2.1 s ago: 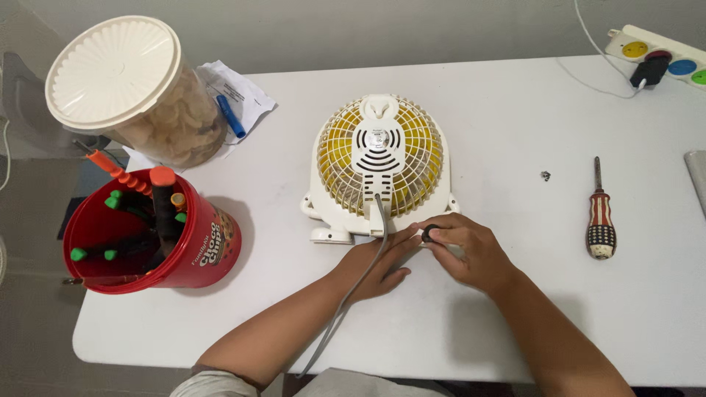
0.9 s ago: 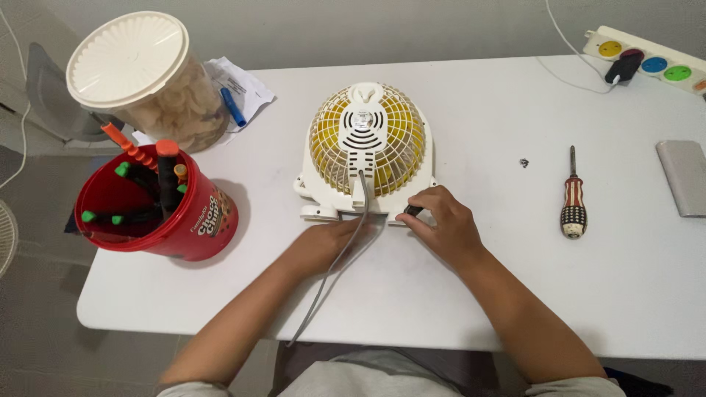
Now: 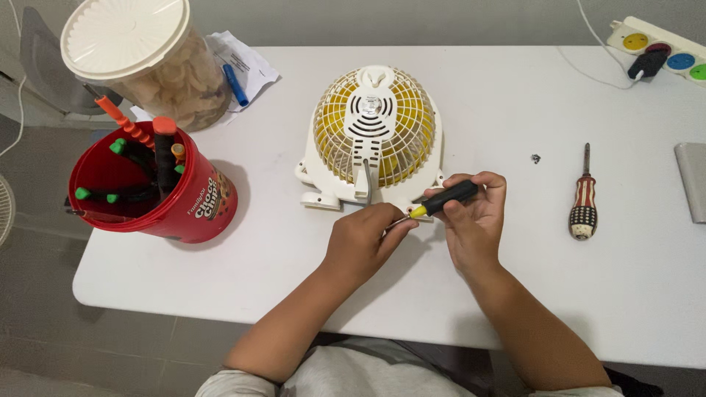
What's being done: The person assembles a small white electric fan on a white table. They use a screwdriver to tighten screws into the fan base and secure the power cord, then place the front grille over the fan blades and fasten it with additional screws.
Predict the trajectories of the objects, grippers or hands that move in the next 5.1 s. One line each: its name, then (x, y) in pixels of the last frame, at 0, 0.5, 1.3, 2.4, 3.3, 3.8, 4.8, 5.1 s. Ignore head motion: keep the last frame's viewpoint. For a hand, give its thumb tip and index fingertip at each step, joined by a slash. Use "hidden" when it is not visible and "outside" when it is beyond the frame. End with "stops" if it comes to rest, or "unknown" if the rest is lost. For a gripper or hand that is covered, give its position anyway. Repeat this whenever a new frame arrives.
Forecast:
black and yellow screwdriver: (437, 203) (460, 195) (470, 198) (432, 208) (317, 196) stops
left hand: (416, 224)/(401, 220) (388, 222)/(379, 244) (396, 240)/(392, 261) (379, 244)/(374, 243) (324, 215)/(322, 197) (327, 213)/(322, 195) (330, 216)/(327, 197) (331, 216)/(330, 197)
right hand: (453, 203)/(474, 180) (484, 191)/(502, 175) (491, 187)/(507, 162) (450, 201)/(463, 180) (319, 206)/(317, 184) (321, 204)/(319, 184) (331, 209)/(310, 185) (327, 209)/(305, 179)

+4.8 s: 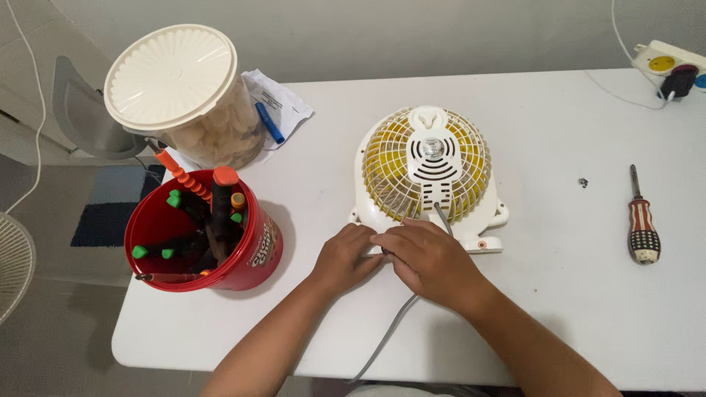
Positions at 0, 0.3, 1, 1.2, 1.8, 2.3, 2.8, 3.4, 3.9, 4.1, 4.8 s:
right hand: (394, 258)/(376, 237) (391, 259)/(374, 234) (386, 261)/(389, 252) (387, 259)/(396, 249) (384, 259)/(391, 249) stops

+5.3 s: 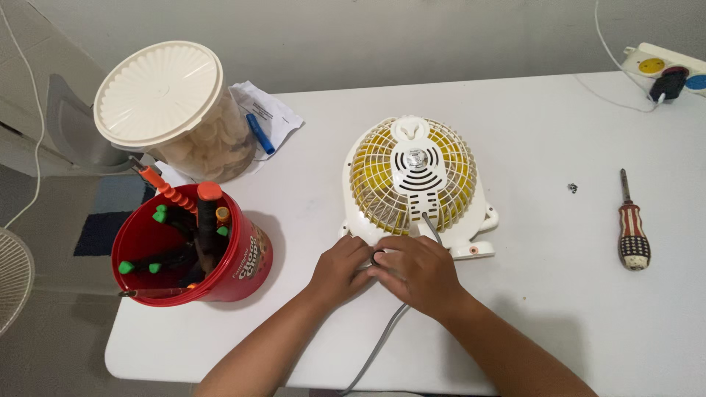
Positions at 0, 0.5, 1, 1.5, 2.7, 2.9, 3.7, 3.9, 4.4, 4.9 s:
black and yellow screwdriver: (377, 255) (385, 258) (392, 255) (396, 256) (402, 257) stops
left hand: (378, 270)/(377, 251) (384, 271)/(381, 254) (395, 265)/(386, 254) (396, 264)/(391, 253) (402, 269)/(395, 256) (400, 269)/(395, 254) (399, 272)/(396, 255) stops
right hand: (374, 273)/(383, 258) (376, 268)/(392, 255) (402, 270)/(391, 254) (405, 268)/(403, 254) (396, 267)/(409, 254) (406, 269)/(414, 256) (397, 271)/(409, 260) (409, 269)/(413, 263) stops

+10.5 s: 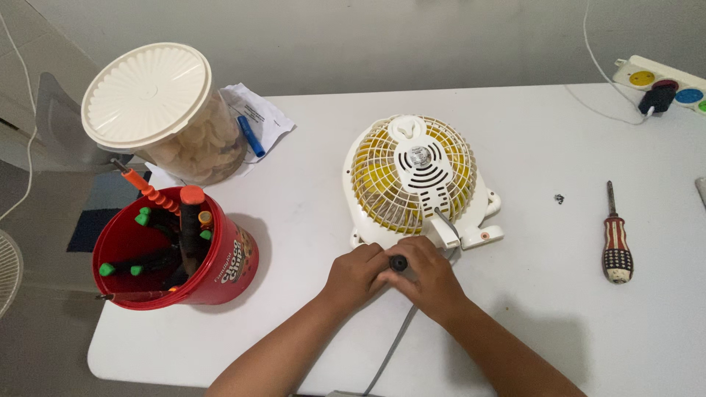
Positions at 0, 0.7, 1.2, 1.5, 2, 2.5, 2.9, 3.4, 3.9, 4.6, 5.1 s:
right hand: (381, 278)/(390, 247) (385, 282)/(398, 256) (396, 280)/(402, 258) (396, 279)/(401, 265) (390, 283)/(401, 268) (391, 282)/(399, 267) (389, 281)/(400, 252) (405, 280)/(390, 255) (388, 284)/(392, 262) (389, 279)/(398, 260) (399, 280)/(402, 267)

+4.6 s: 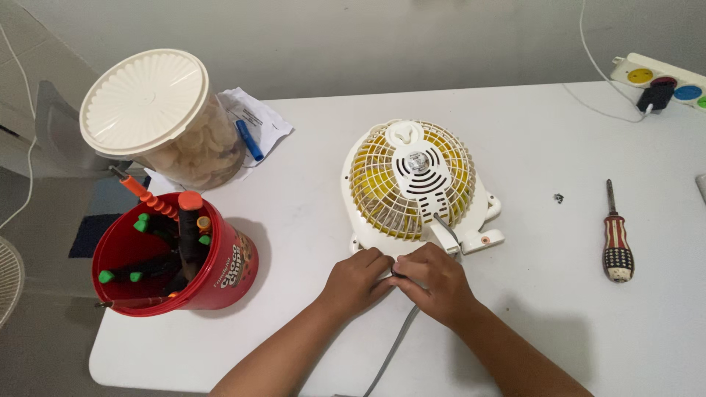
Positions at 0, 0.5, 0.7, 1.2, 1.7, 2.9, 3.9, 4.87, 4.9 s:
right hand: (389, 282)/(397, 263) (399, 282)/(401, 270) (391, 284)/(403, 269) (395, 288)/(406, 269) (398, 287)/(407, 276) (398, 281)/(401, 270) stops

